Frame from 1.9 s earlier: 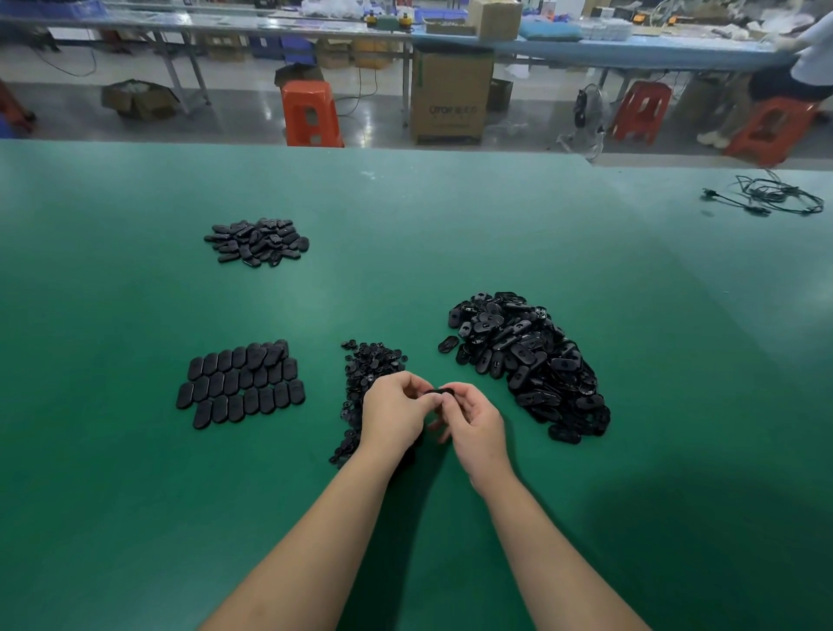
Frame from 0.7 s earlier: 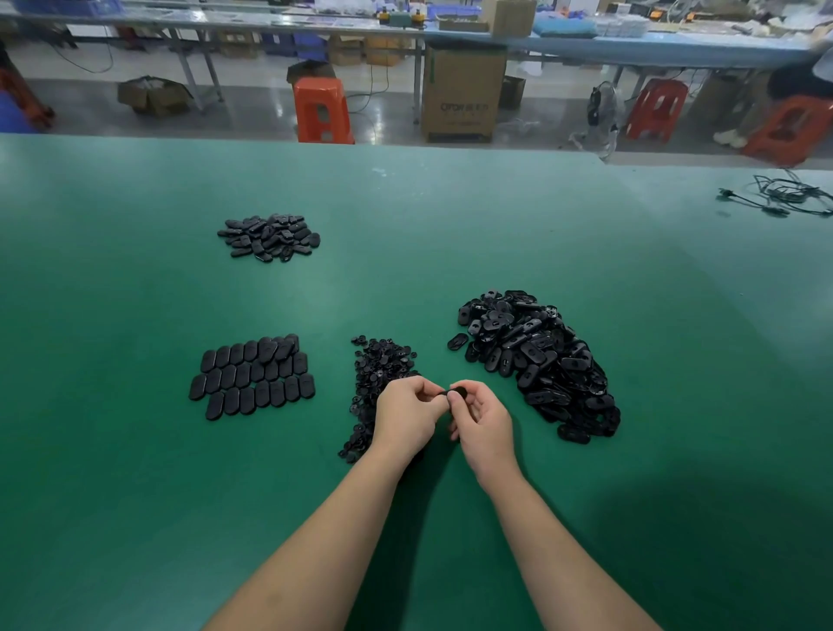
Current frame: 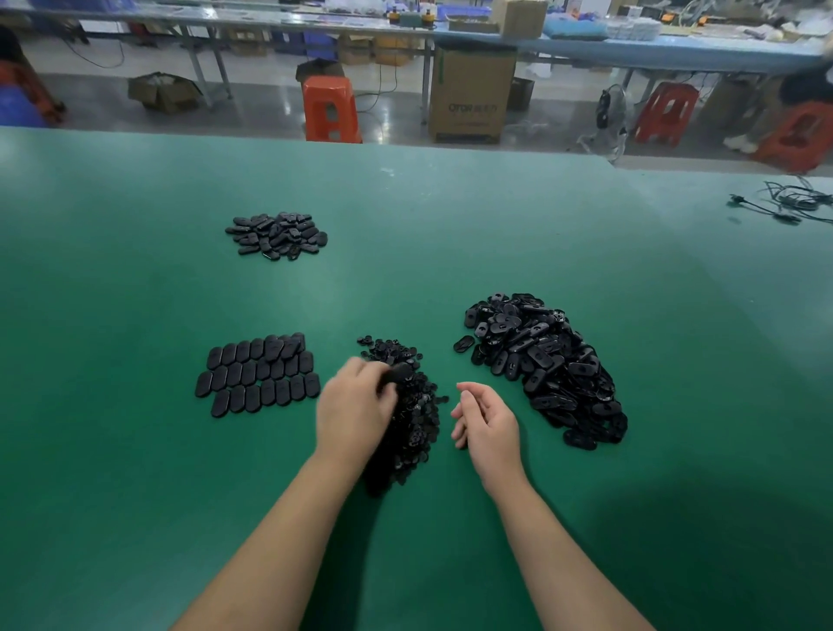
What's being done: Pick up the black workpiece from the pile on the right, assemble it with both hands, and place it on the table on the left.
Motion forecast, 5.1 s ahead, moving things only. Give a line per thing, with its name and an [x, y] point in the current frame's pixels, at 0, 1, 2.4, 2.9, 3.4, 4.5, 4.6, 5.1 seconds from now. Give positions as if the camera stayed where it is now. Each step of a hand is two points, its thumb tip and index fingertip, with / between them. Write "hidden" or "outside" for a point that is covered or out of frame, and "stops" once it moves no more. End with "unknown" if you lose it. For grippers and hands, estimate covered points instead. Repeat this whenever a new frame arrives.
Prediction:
black oval plastic shell: [396, 373] hidden [260, 350] stops
black oval plastic shell: [463, 343] [463, 343] [455, 344] [467, 351] [457, 387] [459, 406] [456, 405] [451, 401]
left hand: [391, 383]/[386, 371] [298, 353]/[301, 352] [344, 408]/[357, 401] [351, 405]/[355, 399] [356, 402]/[357, 402] [381, 383]/[393, 374] [386, 386]/[395, 376] [422, 397]/[427, 394]
right hand: [466, 396]/[456, 389] [463, 400]/[449, 401] [476, 353]/[455, 347] [463, 351]/[458, 336] [472, 392]/[461, 381] [458, 405]/[457, 395] [460, 404]/[466, 403] [464, 401]/[459, 388]

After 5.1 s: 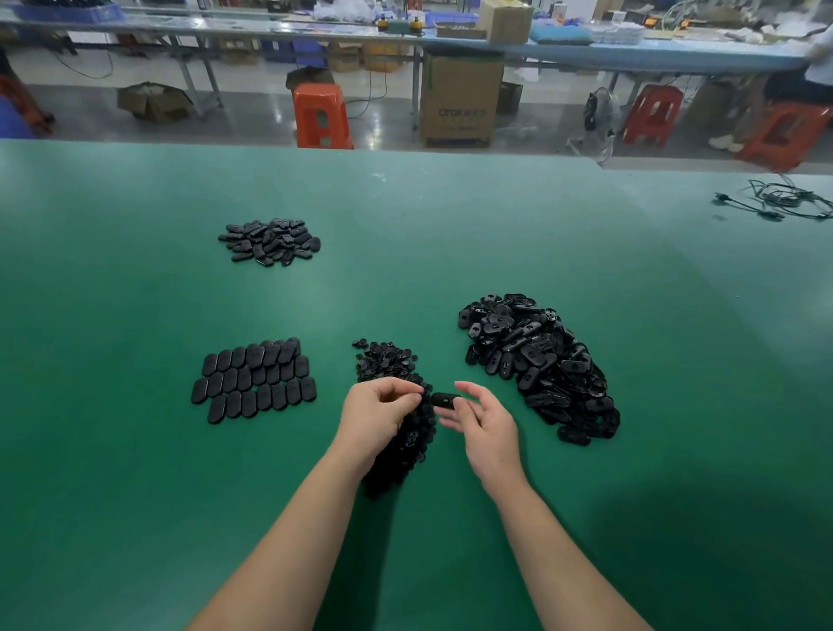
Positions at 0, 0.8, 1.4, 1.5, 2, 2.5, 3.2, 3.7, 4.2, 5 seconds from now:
black oval plastic shell: [445, 401] [448, 404] [450, 398] [450, 401] [452, 403] [452, 404] [236, 364] stops
left hand: [417, 397]/[422, 395] [439, 402]/[441, 403] [450, 400]/[443, 402] [447, 401]/[445, 402] [443, 406]/[441, 407] [442, 406]/[448, 388] [249, 365]/[237, 370] [239, 359]/[235, 359] [342, 382]/[349, 374] [357, 397]/[356, 385]
right hand: [459, 400]/[454, 388] [455, 405]/[446, 401] [452, 405]/[445, 400] [453, 406]/[444, 402] [453, 408]/[445, 403] [454, 404]/[450, 403] [457, 404]/[447, 401] [458, 404]/[444, 401] [457, 406]/[444, 405] [470, 395]/[457, 390]

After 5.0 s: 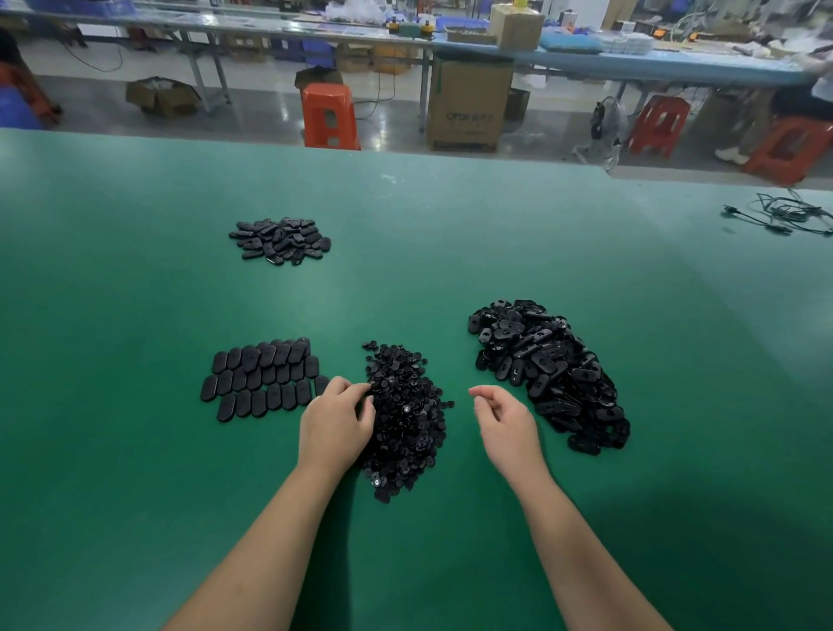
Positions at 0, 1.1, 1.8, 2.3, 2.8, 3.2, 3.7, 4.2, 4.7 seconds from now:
black oval plastic shell: hidden [520, 379] [461, 395] stops
left hand: [367, 399]/[366, 387] [360, 397]/[366, 396] [366, 398]/[365, 394] [364, 398]/[371, 388] [355, 396]/[365, 383] [358, 394]/[362, 389] [357, 394]/[358, 395] [349, 384]/[346, 366] [431, 385]/[438, 386]
right hand: [481, 400]/[468, 395] [512, 390]/[514, 372] [473, 402]/[464, 397] [475, 410]/[468, 392] stops

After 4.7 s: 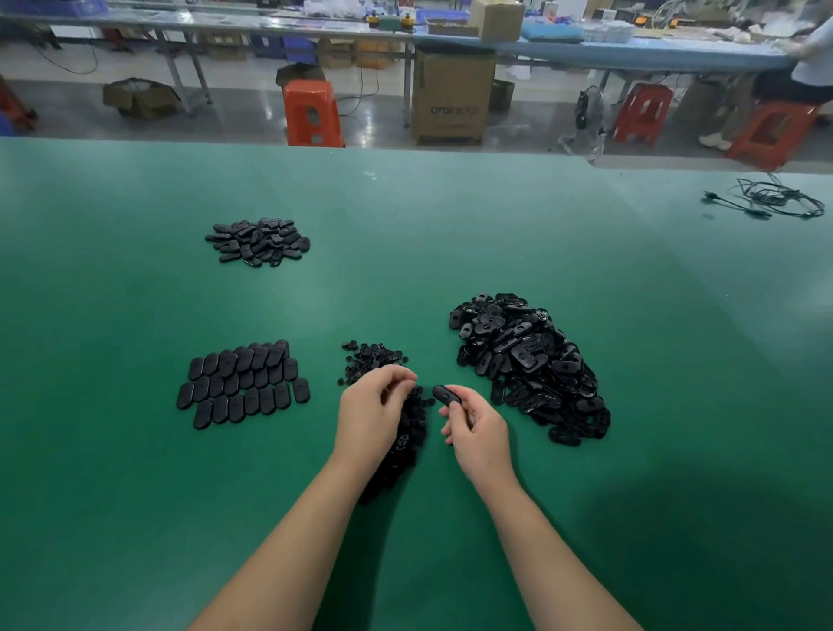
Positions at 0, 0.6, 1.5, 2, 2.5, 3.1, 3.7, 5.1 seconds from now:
black oval plastic shell: [445, 396] [445, 395] [448, 395] [446, 396] [448, 399] [451, 401] [446, 402] [209, 367]
left hand: [408, 383]/[415, 384] [415, 396]/[414, 386] [435, 397]/[443, 398] [439, 398]/[435, 392] [435, 403]/[433, 406] [439, 406]/[433, 410] [440, 404]/[443, 391] [323, 367]/[330, 361]

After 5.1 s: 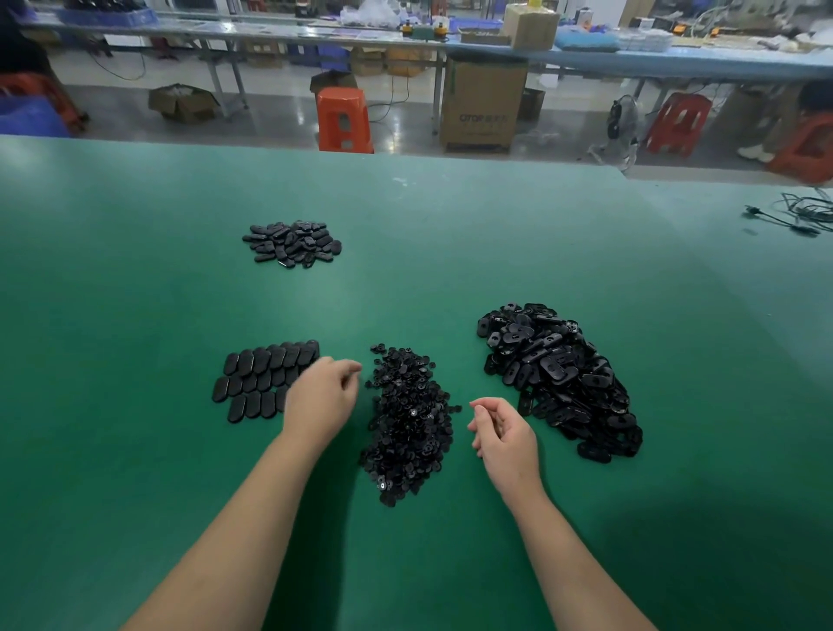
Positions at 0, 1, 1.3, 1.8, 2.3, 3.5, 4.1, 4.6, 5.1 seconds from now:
black oval plastic shell: [525, 403] hidden hidden [492, 411] [491, 406] [471, 402] stops
left hand: [353, 368]/[360, 363] [361, 404]/[363, 407] [363, 400]/[363, 411] [364, 401]/[363, 406] [362, 399]/[361, 406] [358, 394]/[363, 388] [385, 388]/[390, 385] [447, 400]/[452, 400] [452, 400]/[458, 403]
right hand: [479, 409]/[470, 411] [496, 401]/[487, 396] [516, 401]/[509, 404] [483, 413]/[490, 393] [479, 416]/[495, 401] [467, 406]/[469, 398] [469, 403]/[467, 404] [471, 407]/[464, 395] [469, 407]/[461, 395]

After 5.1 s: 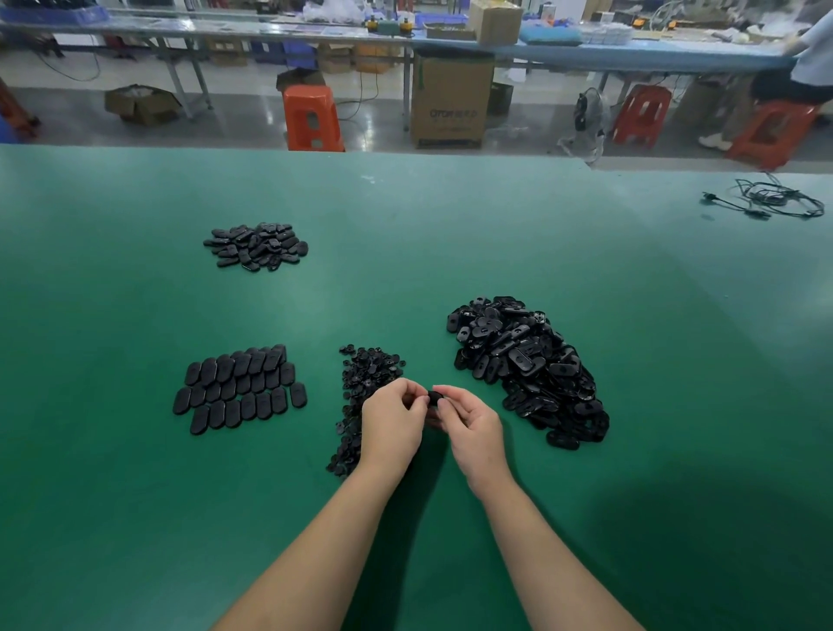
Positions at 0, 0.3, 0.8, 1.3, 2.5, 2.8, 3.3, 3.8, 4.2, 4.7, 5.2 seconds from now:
black oval plastic shell: [435, 398] [424, 397] [435, 397] [435, 400] [419, 399] [250, 373] [193, 375] stops
left hand: [421, 398]/[427, 400] [425, 395]/[421, 389] [431, 399]/[431, 397] [431, 403]/[428, 404] [409, 403]/[410, 390] [252, 379]/[244, 380] [198, 384]/[186, 386] [313, 377]/[316, 370] [328, 407]/[334, 401] [347, 415]/[346, 416] [342, 410]/[343, 416]

